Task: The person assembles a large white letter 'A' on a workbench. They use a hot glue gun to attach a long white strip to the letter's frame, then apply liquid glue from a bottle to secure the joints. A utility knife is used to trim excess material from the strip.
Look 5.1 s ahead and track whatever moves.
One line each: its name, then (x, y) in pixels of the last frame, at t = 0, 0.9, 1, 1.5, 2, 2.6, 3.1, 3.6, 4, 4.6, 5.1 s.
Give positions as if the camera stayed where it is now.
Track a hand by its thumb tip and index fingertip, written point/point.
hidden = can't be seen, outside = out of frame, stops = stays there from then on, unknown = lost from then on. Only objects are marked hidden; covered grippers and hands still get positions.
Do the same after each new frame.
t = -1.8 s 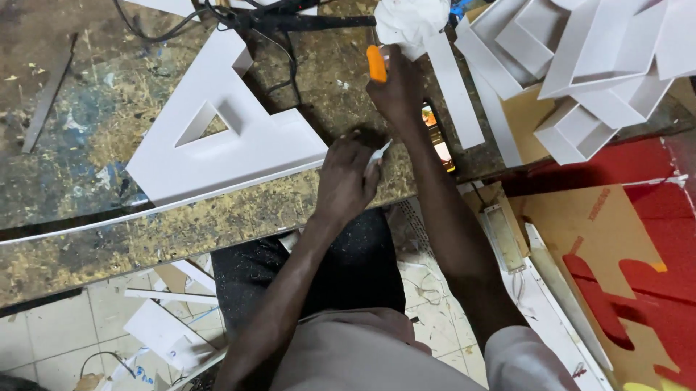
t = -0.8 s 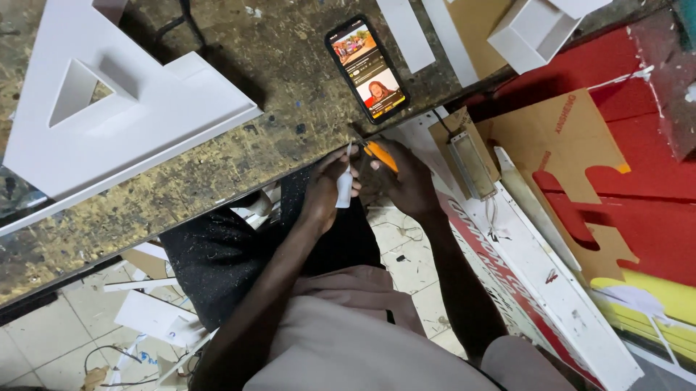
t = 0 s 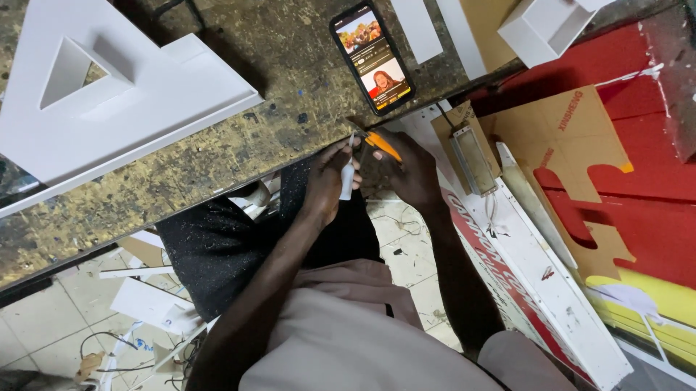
long white plastic strip: (92, 174) (92, 174) (92, 174) (92, 174) (92, 174) (92, 174) (92, 174) (92, 174) (92, 174) (61, 207) (57, 212)
small white glue bottle: (347, 179) (338, 197) (339, 193) (344, 188) (344, 187) (294, 178) (250, 159) (180, 178) (125, 197) (61, 182) (90, 160)
orange utility knife: (381, 144) (382, 143) (386, 144) (388, 151) (391, 152) (330, 127) (294, 77) (293, 86) stops
left hand: (347, 150)/(358, 140) (341, 170)/(350, 157) (340, 165)/(352, 153) (347, 161)/(359, 155) (344, 159)/(357, 154) (293, 147)/(306, 139) (262, 143)/(271, 124) (229, 146)/(225, 123) (49, 220)/(29, 216) (66, 198)/(47, 195) (51, 219)/(35, 199)
right hand: (377, 152)/(373, 131) (381, 154)/(379, 130) (381, 152)/(380, 129) (389, 152)/(386, 138) (394, 160)/(391, 150) (329, 136)/(334, 101) (296, 110)/(288, 79) (234, 178)/(212, 142) (221, 177)/(227, 136) (203, 151)/(199, 118) (223, 135)/(219, 103)

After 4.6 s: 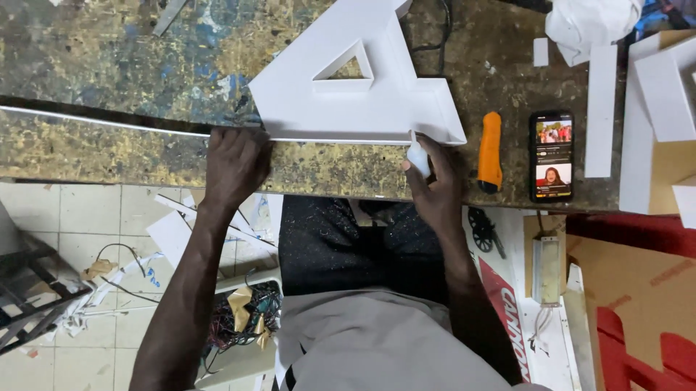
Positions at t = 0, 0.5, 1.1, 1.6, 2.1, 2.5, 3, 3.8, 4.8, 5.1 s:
large white letter A: (357, 81) (357, 81) (357, 81) (357, 81) (357, 81) (365, 83) (384, 76) (386, 76) (391, 69) (383, 65)
long white plastic strip: (196, 134) (195, 136) (202, 139) (189, 140) (183, 143) (183, 138) (212, 144) (211, 148) (217, 149) (234, 156)
small white glue bottle: (418, 159) (436, 150) (468, 150) (504, 91) (497, 81) stops
orange utility knife: (490, 150) (490, 150) (490, 150) (493, 142) (495, 135) (500, 118) (512, 79) stops
left hand: (273, 142)/(268, 135) (267, 155)/(275, 137) (276, 145)/(279, 141) (281, 144)/(283, 142) (284, 144)/(282, 142) (287, 145)/(282, 143) (318, 145)/(314, 139) (313, 147)/(313, 141) (315, 144)/(314, 142) (305, 149)/(307, 139)
right hand: (409, 162)/(419, 136) (425, 156)/(435, 131) (456, 153)/(474, 134) (494, 99)/(510, 86) (492, 145)/(509, 120) (495, 130)/(510, 115) (465, 141)/(466, 128) (495, 153)/(498, 144) (439, 129)/(436, 117) (439, 12)/outside

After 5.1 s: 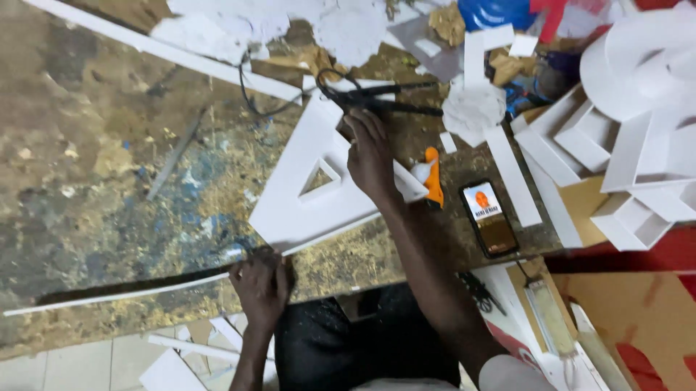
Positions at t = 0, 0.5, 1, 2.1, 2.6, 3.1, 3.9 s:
long white plastic strip: (223, 276) (217, 274) (225, 273) (216, 276) (213, 279) (210, 282) (206, 282)
black corded hair straightener: (375, 101) (358, 88) (407, 106) (319, 214) (324, 224) (322, 242) (293, 251)
left hand: (279, 262)/(279, 254) (281, 259)/(282, 256) (283, 257)/(279, 265) (273, 267)/(272, 258) (265, 269)/(272, 259) (263, 270)/(268, 260) (260, 270)/(264, 235)
right hand: (359, 141)/(345, 118) (363, 108)/(358, 75) (381, 138)/(409, 98) (296, 249)/(291, 218) (291, 262)/(292, 229) (282, 288)/(279, 239) (266, 281)/(259, 223)

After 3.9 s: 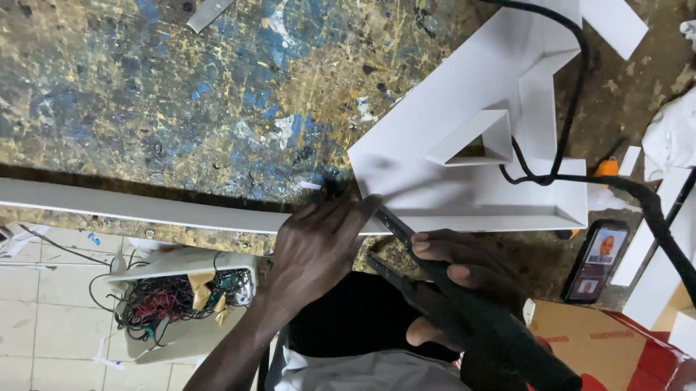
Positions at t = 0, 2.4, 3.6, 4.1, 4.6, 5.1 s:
long white plastic strip: (266, 223) (276, 219) (275, 213) (273, 212) stops
black corded hair straightener: (462, 304) hidden (433, 312) (433, 326) stops
left hand: (340, 231)/(375, 199) (368, 216)/(376, 203) (355, 223)/(357, 211) (357, 227)/(359, 212) (355, 224)/(358, 211) (355, 223)/(360, 206)

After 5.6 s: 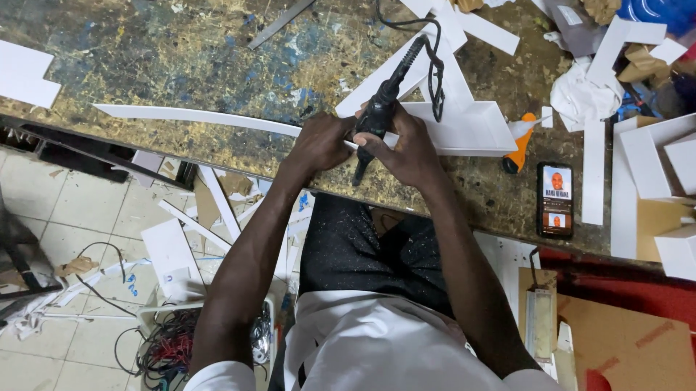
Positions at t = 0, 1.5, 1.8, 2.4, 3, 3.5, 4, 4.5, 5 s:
large white letter A: (433, 93) (433, 93) (433, 93) (433, 93) (431, 104) (433, 114) (408, 120) (434, 101) (434, 99)
long white plastic strip: (294, 131) (305, 111) (301, 112) (295, 106) (304, 118) (314, 158) (298, 191) (353, 161) (355, 161)
black corded hair straightener: (376, 116) (376, 112) (406, 66) (484, 35) (549, 47) stops
left hand: (348, 150)/(353, 135) (347, 149)/(360, 130) (335, 140)/(358, 125) (332, 142)/(344, 132) (348, 155)/(353, 142) (366, 187)/(364, 178) (348, 216)/(359, 199) (395, 191)/(401, 181) (395, 189)/(398, 182)
right hand: (356, 138)/(363, 116) (360, 142)/(365, 114) (397, 99)/(399, 72) (447, 80)/(441, 41) (439, 132)/(449, 108) (433, 157)/(442, 168) (428, 161)/(435, 164) (439, 164)/(439, 146) (418, 185)/(426, 176)

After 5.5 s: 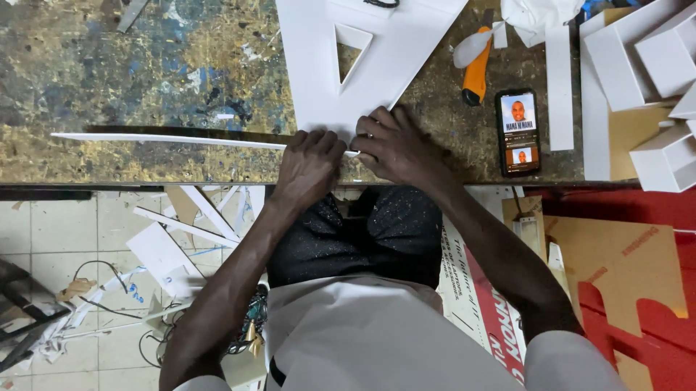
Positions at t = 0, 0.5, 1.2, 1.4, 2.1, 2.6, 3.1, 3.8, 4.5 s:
large white letter A: (359, 52) (356, 64) (356, 73) (354, 75) (350, 77) (347, 80) (349, 83) (347, 82) (367, 51)
long white plastic strip: (277, 147) (282, 155) (283, 139) (284, 140) (286, 138) (255, 131) (249, 128) stops
left hand: (337, 158)/(339, 153) (341, 161)/(343, 154) (347, 159)/(344, 150) (352, 158)/(343, 149) (345, 155)/(340, 153) (315, 148)/(316, 140) (308, 148)/(305, 142) (311, 147)/(305, 146) (314, 150)/(305, 142)
right hand: (360, 156)/(358, 149) (367, 148)/(355, 148) (363, 153)/(362, 142) (362, 157)/(363, 143) (359, 151)/(359, 147) (354, 155)/(356, 140) (350, 153)/(350, 138) (351, 152)/(350, 140) (396, 155)/(420, 122)

